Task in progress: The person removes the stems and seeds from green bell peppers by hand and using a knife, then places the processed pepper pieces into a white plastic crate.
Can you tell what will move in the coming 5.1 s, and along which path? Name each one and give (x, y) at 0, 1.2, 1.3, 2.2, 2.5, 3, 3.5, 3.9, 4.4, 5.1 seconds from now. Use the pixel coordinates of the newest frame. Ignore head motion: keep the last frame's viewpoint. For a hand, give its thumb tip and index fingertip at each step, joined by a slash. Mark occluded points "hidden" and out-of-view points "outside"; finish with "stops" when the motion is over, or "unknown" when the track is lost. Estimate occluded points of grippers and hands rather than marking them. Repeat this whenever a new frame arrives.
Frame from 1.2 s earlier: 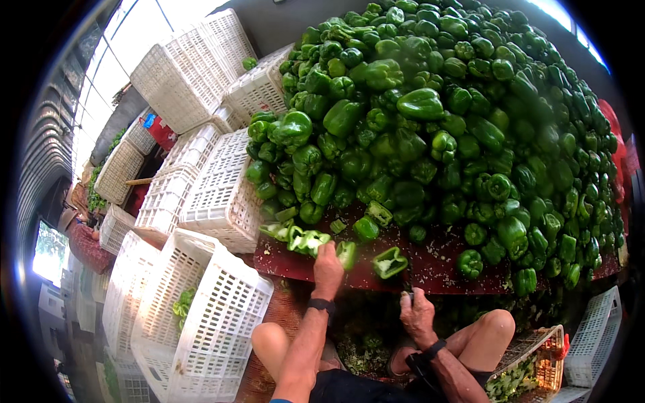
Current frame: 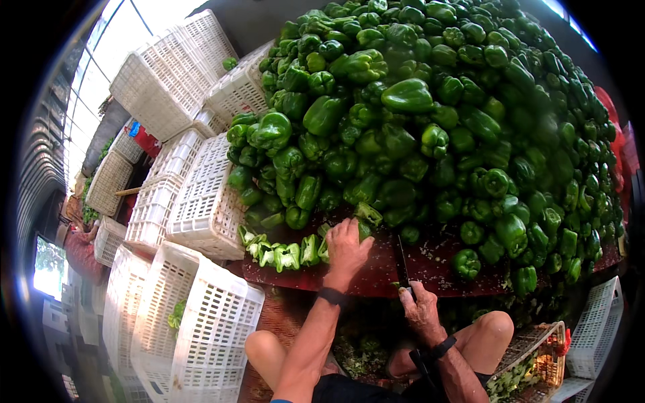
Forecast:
knife: (404, 264) (389, 265) (388, 266) (395, 272) (397, 269) (383, 277) (464, 278) (456, 290) (414, 292) (393, 279)
green bell pepper: (361, 231) (381, 260) (383, 260) (390, 260) (382, 265) (350, 248) (332, 244) stops
green bell pepper: (466, 264) (466, 264) (466, 264) (466, 264) (466, 264) (466, 264) (466, 264) (451, 262) (380, 269) (382, 267)
hollow green pepper half: (329, 247) (351, 244) (351, 244) (351, 244) (351, 244) (338, 234) (322, 222) stops
seeded green pepper half: hidden hidden hidden hidden (400, 247) (371, 234) (356, 230) stops
left hand: (368, 239)/(355, 220) (370, 271)/(366, 264) (372, 270)/(367, 264) (380, 268)/(380, 262) (376, 269)/(371, 260) (360, 254)/(364, 241) (405, 259)/(406, 245) (441, 262)/(438, 247) (370, 272)/(362, 261) (378, 272)/(372, 266)
right hand: (406, 293)/(408, 291) (406, 289)/(413, 293) (406, 290)/(415, 291) (406, 284)/(415, 282) (409, 291)/(414, 290) (382, 296)/(392, 298) (456, 300)/(455, 304) (439, 311)/(444, 317) (408, 320)/(412, 312) (396, 308)/(402, 307)

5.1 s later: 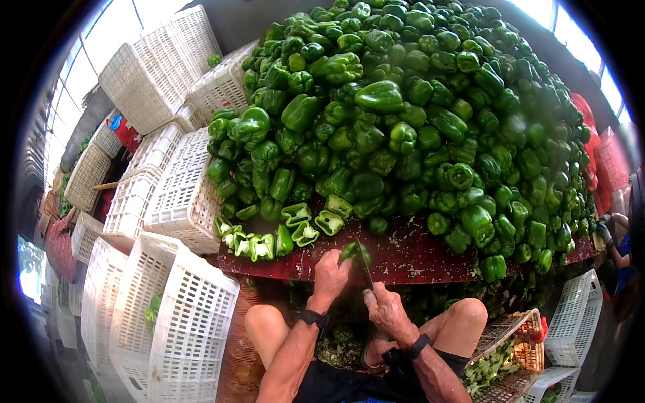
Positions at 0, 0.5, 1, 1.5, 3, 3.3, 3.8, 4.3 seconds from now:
knife: (365, 266) (345, 263) (367, 256) (389, 252) (387, 276) (374, 259) (373, 274) (371, 259)
green bell pepper: (354, 256) (325, 254) (324, 252) (305, 231) (303, 242) stops
green bell pepper: hidden hidden hidden hidden (366, 259) (366, 262) (350, 260) (351, 250)
seeded green pepper half: hidden (378, 242) (351, 247) (331, 237) stops
seeded green pepper half: hidden hidden hidden hidden hidden hidden (386, 255) (361, 238)
left hand: (350, 260)/(344, 255) (312, 256)/(307, 251) (322, 257)/(309, 251) (316, 228)/(305, 217) (361, 266)/(353, 252) (360, 270)/(355, 255) (353, 267)/(340, 250) (358, 260)/(343, 239)
right hand: (368, 294)/(374, 293) (352, 282)/(360, 279) (364, 281)/(369, 281) (388, 280)/(389, 277) (389, 306)/(391, 298) (377, 287)/(378, 287) (378, 292)/(382, 290) (371, 285)/(373, 283)

